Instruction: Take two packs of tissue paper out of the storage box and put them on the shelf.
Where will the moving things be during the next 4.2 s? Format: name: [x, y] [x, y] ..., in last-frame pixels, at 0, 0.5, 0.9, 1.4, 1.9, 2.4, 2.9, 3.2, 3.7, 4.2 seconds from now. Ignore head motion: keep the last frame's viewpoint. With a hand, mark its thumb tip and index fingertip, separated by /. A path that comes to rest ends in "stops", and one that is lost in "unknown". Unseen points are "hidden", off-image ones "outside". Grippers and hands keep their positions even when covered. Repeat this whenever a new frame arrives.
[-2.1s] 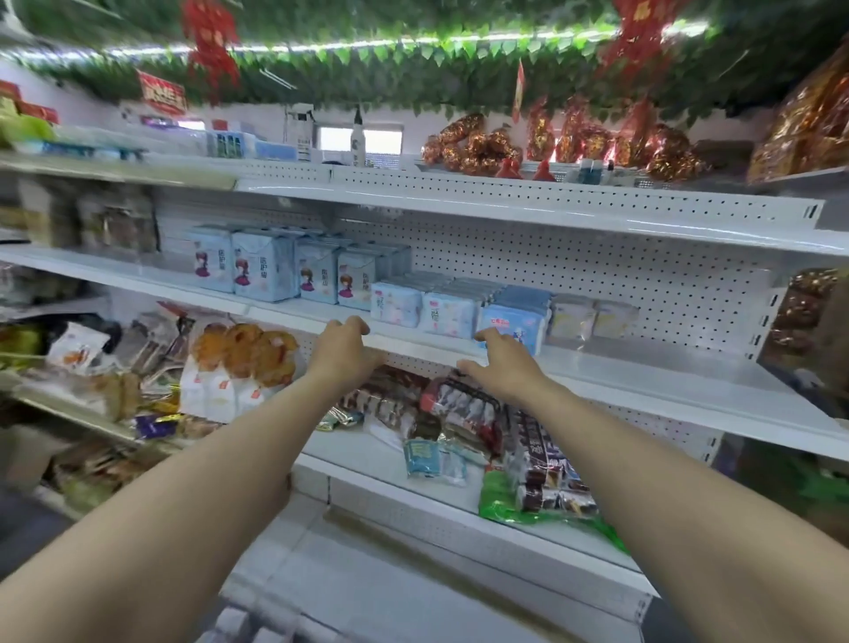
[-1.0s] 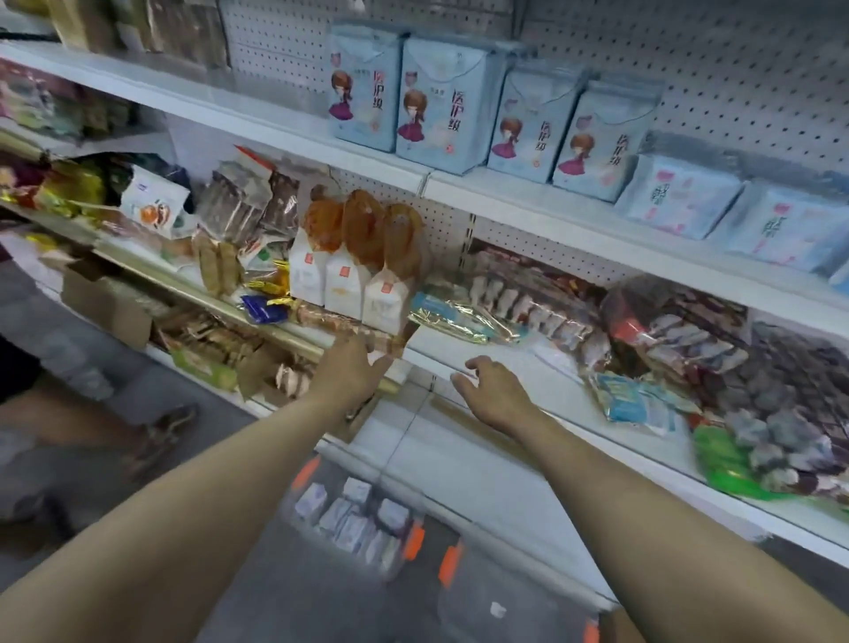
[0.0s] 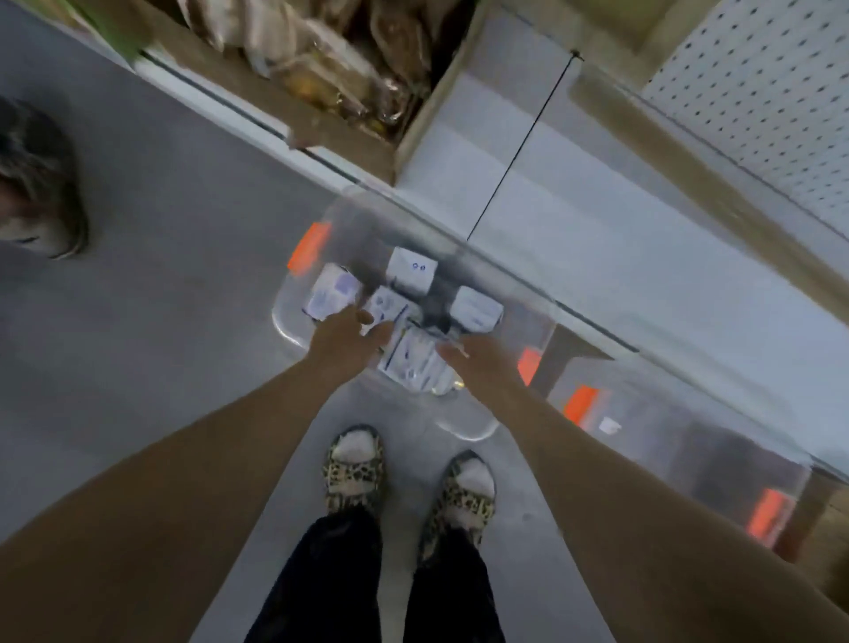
white and yellow tissue pack: [414, 358] [424, 361] [475, 344] [468, 343] [494, 354] [566, 372] outside hidden hidden hidden
white and yellow tissue pack: [390, 310] [395, 310] [396, 318] [392, 339] [384, 330] [415, 356] [603, 581] hidden hidden hidden
left hand: [389, 321]/[368, 323] [393, 310]/[379, 305] [409, 322]/[379, 319] [424, 351]/[379, 340] [416, 321]/[402, 334] [449, 401]/[438, 390] unknown
right hand: [435, 343]/[448, 352] [418, 356]/[435, 353] [479, 348]/[491, 329] [476, 355]/[493, 335] [501, 378]/[521, 347] [620, 461]/[638, 399] unknown

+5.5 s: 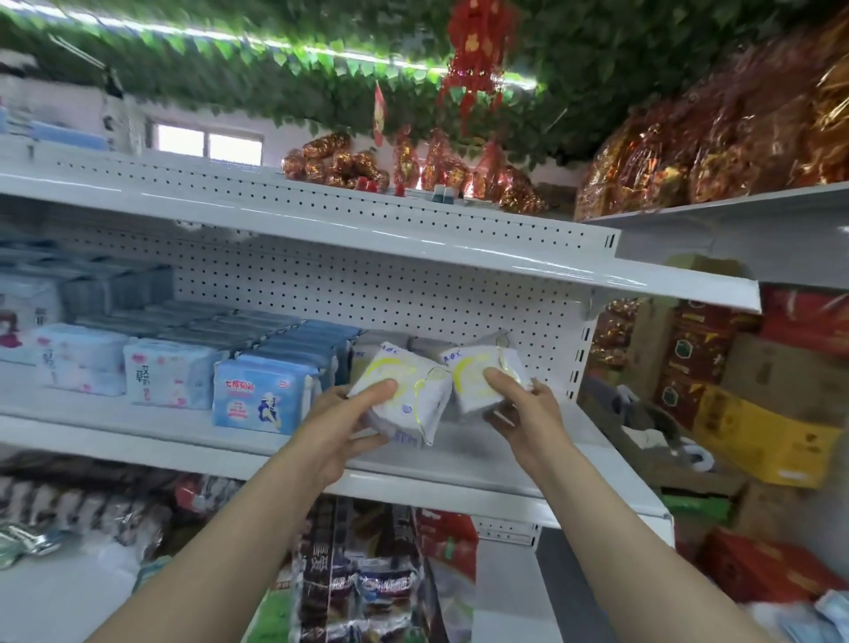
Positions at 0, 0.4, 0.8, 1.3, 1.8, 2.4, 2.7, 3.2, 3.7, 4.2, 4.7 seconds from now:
white and yellow tissue pack: [487, 378] [493, 372] [489, 379] [462, 370] [440, 386] [426, 382] [426, 376] [425, 373] [424, 372] [405, 367] [405, 367]
white and yellow tissue pack: [402, 394] [406, 398] [407, 399] [389, 397] [367, 390] [365, 385] stops
left hand: [398, 385]/[384, 389] [399, 397]/[392, 382] [403, 407]/[394, 379] [395, 400]/[371, 373] [361, 395]/[372, 360] [373, 391]/[375, 354] [375, 389]/[373, 349] [375, 388]/[372, 350] [377, 388]/[371, 350] [373, 367]/[370, 325] [278, 343]/[255, 321]
right hand: [486, 377]/[501, 379] [488, 377]/[522, 351] [484, 387]/[513, 370] [461, 378]/[492, 364] [448, 393]/[459, 367] [432, 388]/[442, 361] [432, 389]/[440, 359] [424, 383]/[437, 362] [432, 382]/[442, 351] [429, 363]/[442, 323] [352, 368]/[381, 335]

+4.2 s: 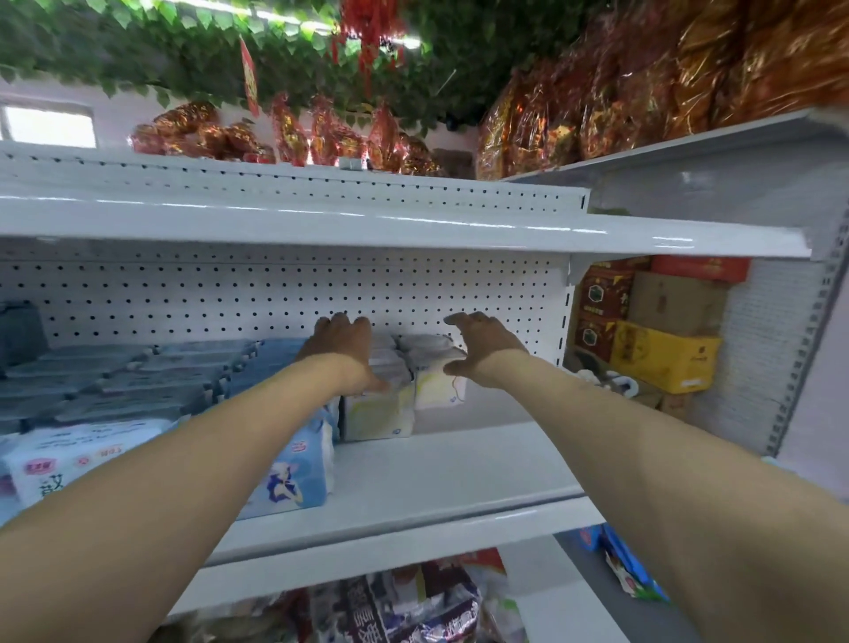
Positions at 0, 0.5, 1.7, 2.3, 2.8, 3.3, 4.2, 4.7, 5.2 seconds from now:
left hand: [390, 388]/[365, 335] [308, 401]/[249, 373] unknown
right hand: [447, 367]/[447, 316] [419, 410]/[429, 355] unknown

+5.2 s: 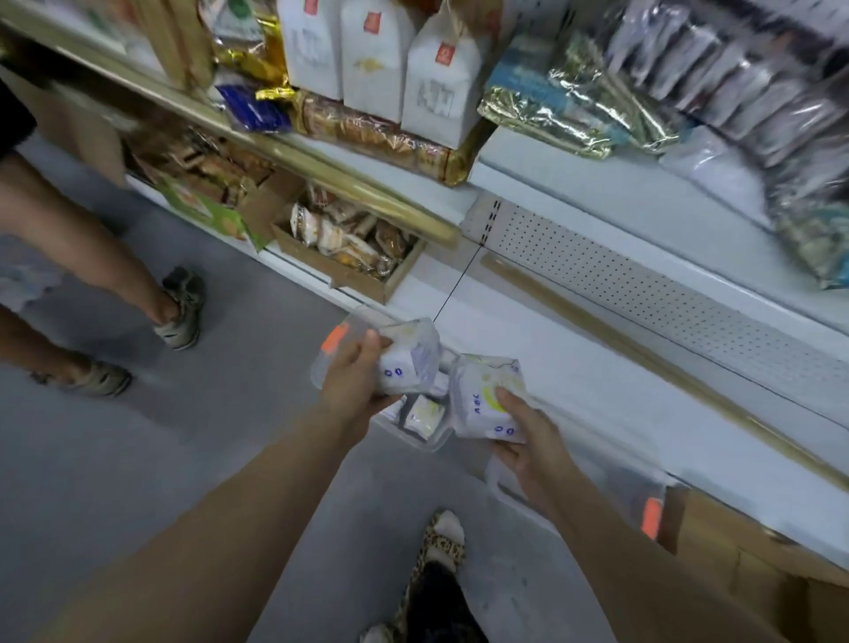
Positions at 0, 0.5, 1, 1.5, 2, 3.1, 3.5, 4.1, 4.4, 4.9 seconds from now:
white and yellow tissue pack: [405, 355] [700, 292] hidden hidden hidden hidden hidden hidden hidden hidden
white and yellow tissue pack: [487, 396] outside hidden hidden hidden hidden hidden hidden hidden hidden
left hand: [379, 329]/[394, 341] [765, 293]/[595, 181] unknown
right hand: [493, 399]/[487, 401] outside unknown

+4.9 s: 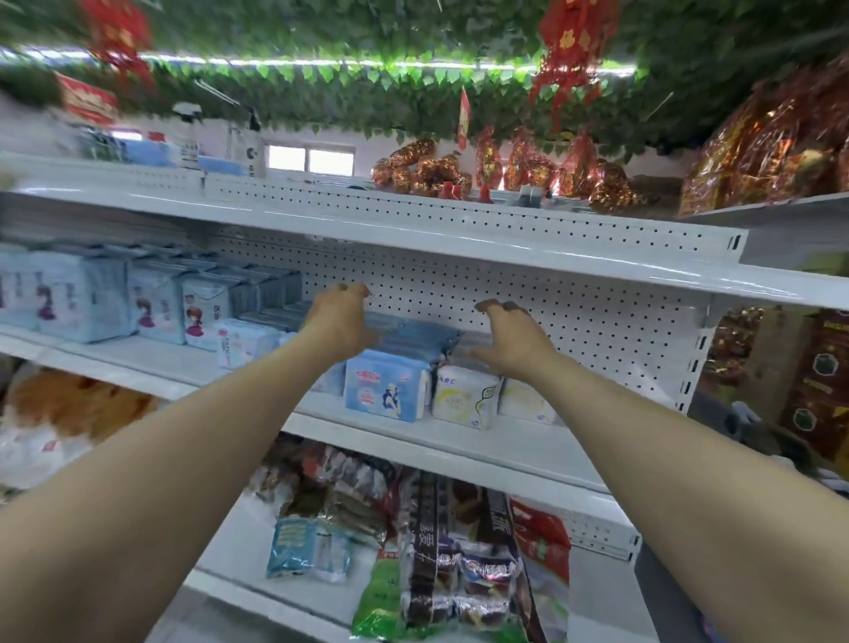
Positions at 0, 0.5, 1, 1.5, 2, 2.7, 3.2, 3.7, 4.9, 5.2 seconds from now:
white and yellow tissue pack: hidden hidden outside outside outside outside outside outside outside [3, 533]
white and yellow tissue pack: hidden hidden outside outside outside outside outside outside [74, 600] [184, 558]
left hand: [379, 336]/[363, 292] [154, 317]/[124, 315] outside outside outside outside outside outside outside outside/[71, 535]
right hand: [469, 350]/[480, 305] [252, 327]/[281, 300] outside/[52, 350] outside/[14, 458] [7, 554]/[47, 537] outside outside outside [46, 607]/[111, 569] [131, 572]/[200, 559]

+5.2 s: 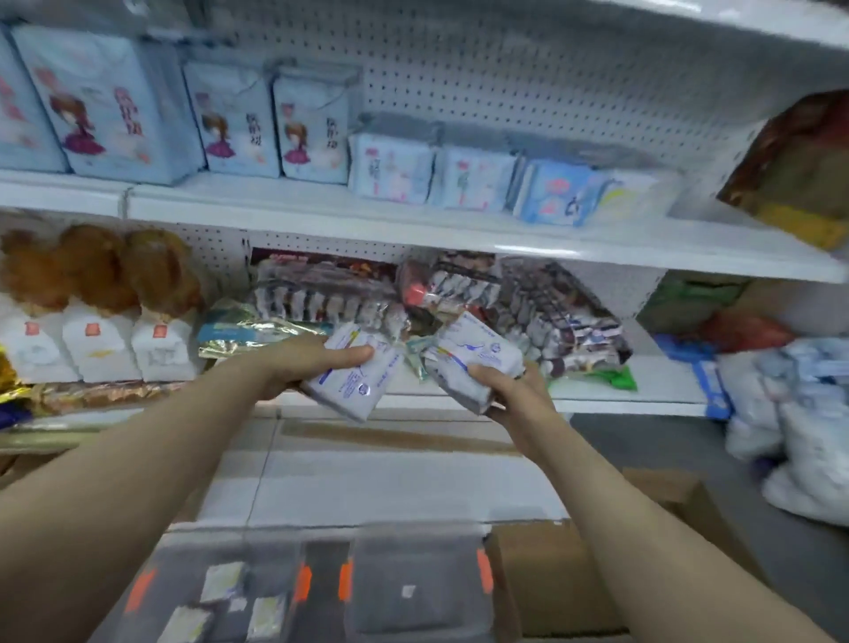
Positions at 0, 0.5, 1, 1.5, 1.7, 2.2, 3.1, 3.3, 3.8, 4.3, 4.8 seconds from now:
white and yellow tissue pack: [353, 370] [619, 333] [721, 238] [785, 198] [795, 206] [782, 209] [772, 211] [772, 217] [742, 234] [745, 218] [750, 206]
white and yellow tissue pack: [474, 361] [735, 317] [826, 209] [804, 182] [781, 190] [755, 190] [760, 176] [767, 173] [752, 171] [742, 165] [750, 160]
left hand: [374, 355]/[363, 368] [670, 313]/[595, 333] [755, 228]/[693, 224] [823, 192]/[742, 187] [836, 192]/[749, 190] [798, 180]/[754, 200] [768, 235]/[750, 194] [769, 202]/[752, 202] [749, 234]/[711, 213] [744, 224]/[728, 194] [756, 186]/[725, 200]
right hand: [466, 374]/[486, 359] [762, 318]/[759, 323] [822, 217]/[824, 215] [818, 183]/[814, 177] [836, 165]/[804, 170] [790, 181]/[795, 159] [785, 176]/[780, 168] [794, 172]/[791, 163] [775, 173]/[771, 164] [763, 168]/[757, 159] [767, 163]/[767, 156]

